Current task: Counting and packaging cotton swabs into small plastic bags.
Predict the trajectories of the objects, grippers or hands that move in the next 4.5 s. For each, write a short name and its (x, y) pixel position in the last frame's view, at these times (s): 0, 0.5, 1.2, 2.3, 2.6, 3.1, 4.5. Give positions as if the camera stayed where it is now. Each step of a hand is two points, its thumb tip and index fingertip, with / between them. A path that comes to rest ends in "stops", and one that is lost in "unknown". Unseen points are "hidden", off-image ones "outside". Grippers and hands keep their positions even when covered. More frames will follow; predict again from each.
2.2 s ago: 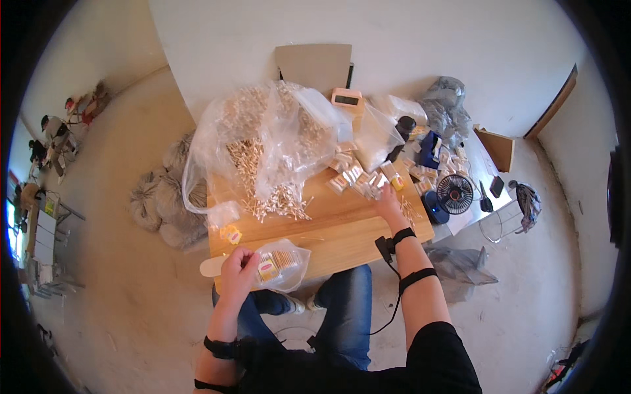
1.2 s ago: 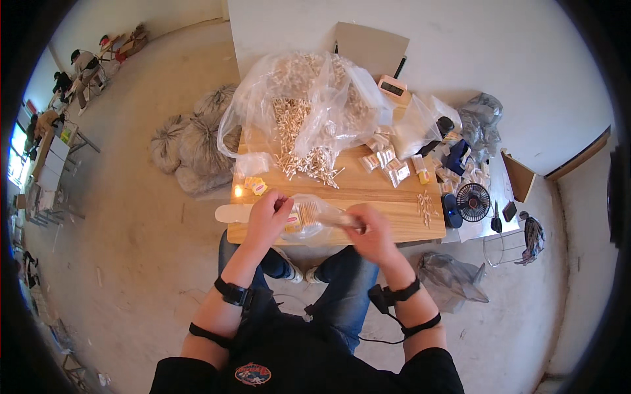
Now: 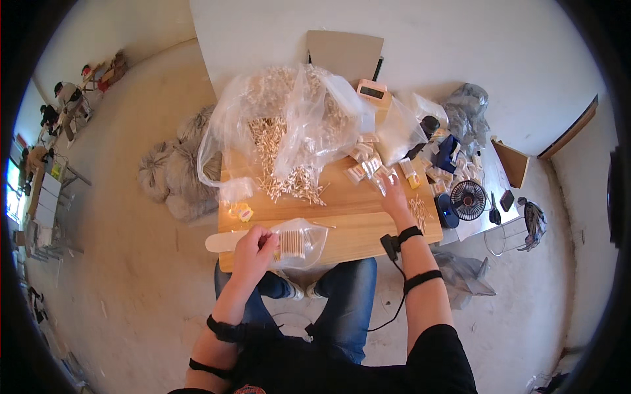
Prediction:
small packet of cotton swabs: (386, 179) (376, 199) hidden (303, 305) stops
small packet of cotton swabs: (379, 175) (379, 175) (379, 175) (379, 181) (365, 204) (290, 254) hidden
left hand: (275, 236)/(268, 239) (269, 238)/(262, 239) (270, 229)/(265, 232) (262, 243)/(257, 247) (261, 240)/(257, 244) (271, 232)/(268, 236) (275, 234)/(269, 236)
right hand: (379, 192)/(378, 175) (385, 202)/(385, 190) (346, 232)/(349, 224) (371, 190)/(384, 173) (362, 213)/(372, 195) (301, 269)/(293, 237) (278, 256)/(275, 247)

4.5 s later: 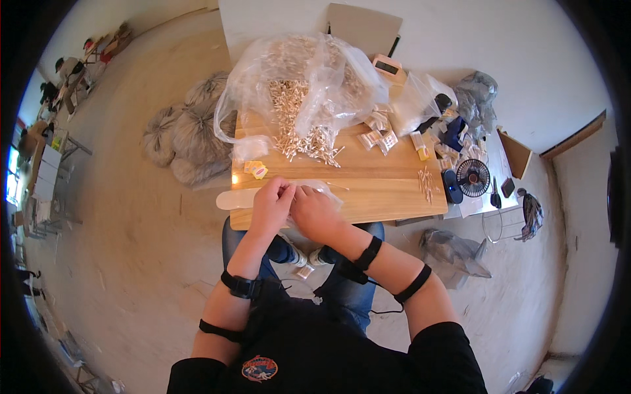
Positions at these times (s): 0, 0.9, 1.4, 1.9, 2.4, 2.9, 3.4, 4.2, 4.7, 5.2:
clear plastic bag of swab packets: (309, 204) (308, 196) (307, 199) (310, 208) (310, 210) (317, 202) (313, 200) (301, 197) (297, 200) (295, 196)
small packet of cotton swabs: (387, 142) (387, 142) (387, 142) (386, 142) (381, 163) (338, 215) (314, 207) (305, 197) (307, 192) hidden
left hand: (294, 188)/(288, 190) (300, 210)/(297, 189) (296, 215)/(300, 179) (292, 214)/(298, 183) (302, 219)/(298, 187) (306, 209)/(299, 179) (302, 213)/(298, 177) (295, 217)/(291, 197) (293, 223)/(298, 206) (292, 195)/(290, 188)
right hand: (295, 211)/(292, 201) (305, 208)/(302, 204) (312, 213)/(304, 209) (389, 149)/(386, 133) (387, 168)/(389, 157) (351, 215)/(342, 210) (322, 214)/(318, 200) (315, 210)/(311, 198) (319, 208)/(316, 204) (296, 201)/(303, 190)

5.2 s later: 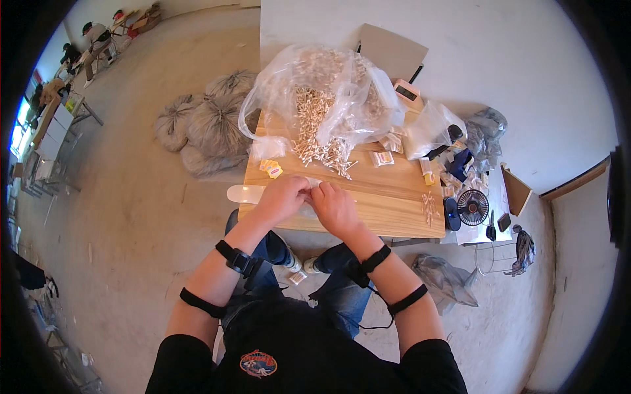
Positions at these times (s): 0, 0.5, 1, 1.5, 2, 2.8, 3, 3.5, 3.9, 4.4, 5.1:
clear plastic bag of swab packets: (309, 199) (336, 202) (327, 207) (320, 206) (318, 204) (317, 205) (313, 204) (313, 204) (313, 201) (328, 201) (328, 206)
left hand: (305, 198)/(305, 191) (296, 198)/(295, 201) (305, 196)/(303, 195) (306, 197)/(293, 190) (312, 198)/(304, 179) (321, 202)/(321, 183) (327, 206)/(330, 188) (336, 214)/(338, 194) (333, 203)/(326, 183) (318, 185)/(315, 164) (325, 196)/(321, 191)
right hand: (308, 204)/(316, 194) (367, 194)/(363, 199) (351, 204)/(351, 211) (346, 203)/(347, 209) (342, 204)/(342, 208) (340, 204)/(341, 209) (338, 204)/(340, 209) (341, 205)/(341, 209) (344, 186)/(345, 192) (329, 184)/(335, 184) (344, 208)/(345, 201)

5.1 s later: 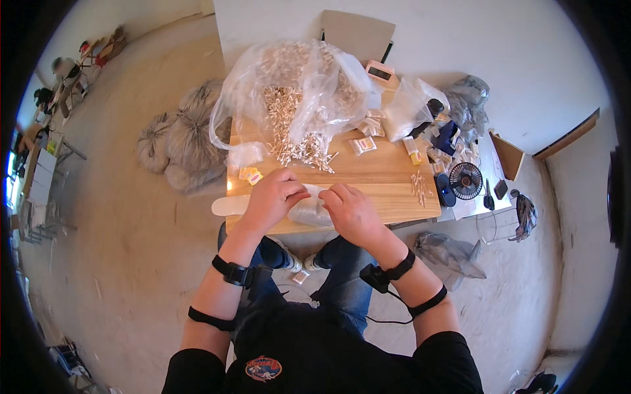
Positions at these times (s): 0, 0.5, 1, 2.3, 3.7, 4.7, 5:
clear plastic bag of swab packets: (310, 208) (308, 212) (314, 205) (314, 212) (296, 219) (286, 225) (286, 222)
left hand: (306, 198)/(300, 193) (304, 195)/(302, 193) (279, 199)/(294, 201) (293, 198)/(285, 188) (310, 227)/(298, 201) (314, 217)/(310, 196) (314, 216)/(310, 195)
right hand: (327, 208)/(326, 201) (313, 199)/(320, 195) (338, 179)/(335, 186) (337, 203)/(337, 202) (319, 202)/(322, 202) (313, 204)/(319, 205) (313, 199)/(319, 204)

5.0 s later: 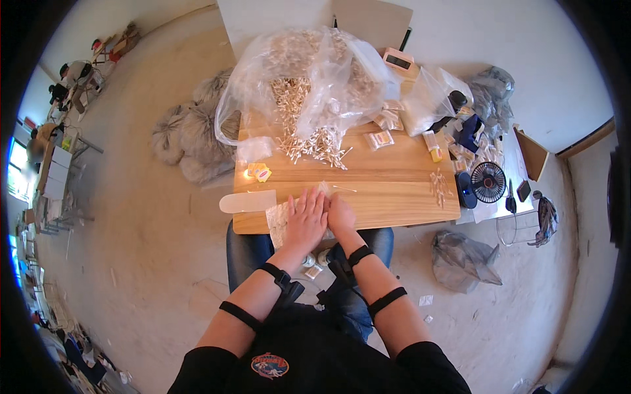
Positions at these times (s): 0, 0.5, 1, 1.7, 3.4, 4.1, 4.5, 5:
clear plastic bag of swab packets: (296, 221) (306, 219) (308, 206) (314, 207) (314, 202) (317, 201) (316, 202) (303, 207)
small packet of cotton swabs: (380, 140) (380, 140) (380, 140) (380, 140) (380, 140) (379, 148) (389, 162) (301, 196)
left hand: (325, 216)/(321, 193) (282, 212)/(267, 205) (277, 187)/(279, 179) (310, 200)/(304, 192) (294, 194)/(288, 178) (283, 195)/(271, 189) (286, 196)/(278, 190) (289, 197)/(284, 188)
right hand: (326, 196)/(333, 201) (323, 194)/(331, 196) (308, 194)/(314, 185) (347, 205)/(344, 202) (342, 211)/(342, 208) (382, 160)/(382, 146) (394, 171)/(397, 165) (316, 209)/(308, 199)

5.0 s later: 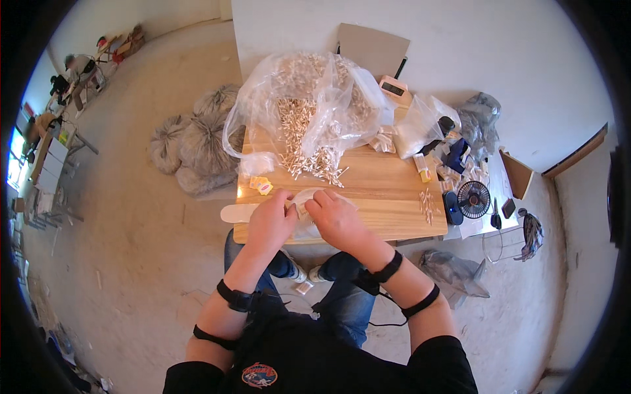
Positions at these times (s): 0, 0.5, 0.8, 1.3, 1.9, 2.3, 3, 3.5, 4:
clear plastic bag of swab packets: (306, 217) (299, 223) (305, 224) (295, 224) (301, 225) (310, 219) (306, 219) (318, 219) (309, 215)
small packet of cotton swabs: (306, 206) (309, 211) (310, 214) (313, 219) (319, 216) hidden hidden hidden hidden
small packet of cotton swabs with yellow label: (420, 163) (420, 163) (420, 163) (420, 163) (417, 165) (390, 175) (307, 210) (322, 213) hidden
left hand: (293, 206)/(289, 198) (281, 213)/(279, 203) (280, 228)/(278, 208) (265, 229)/(255, 207) (274, 224)/(266, 201) (292, 210)/(283, 207) (298, 201)/(293, 198) (316, 223)/(312, 215) (318, 226)/(316, 218)
right hand: (317, 219)/(311, 209) (298, 230)/(291, 220) (300, 232)/(292, 215) (368, 172)/(367, 168) (411, 171)/(412, 166) (389, 184)/(398, 175) (321, 230)/(318, 223) (336, 218)/(345, 206) (334, 210)/(336, 203)

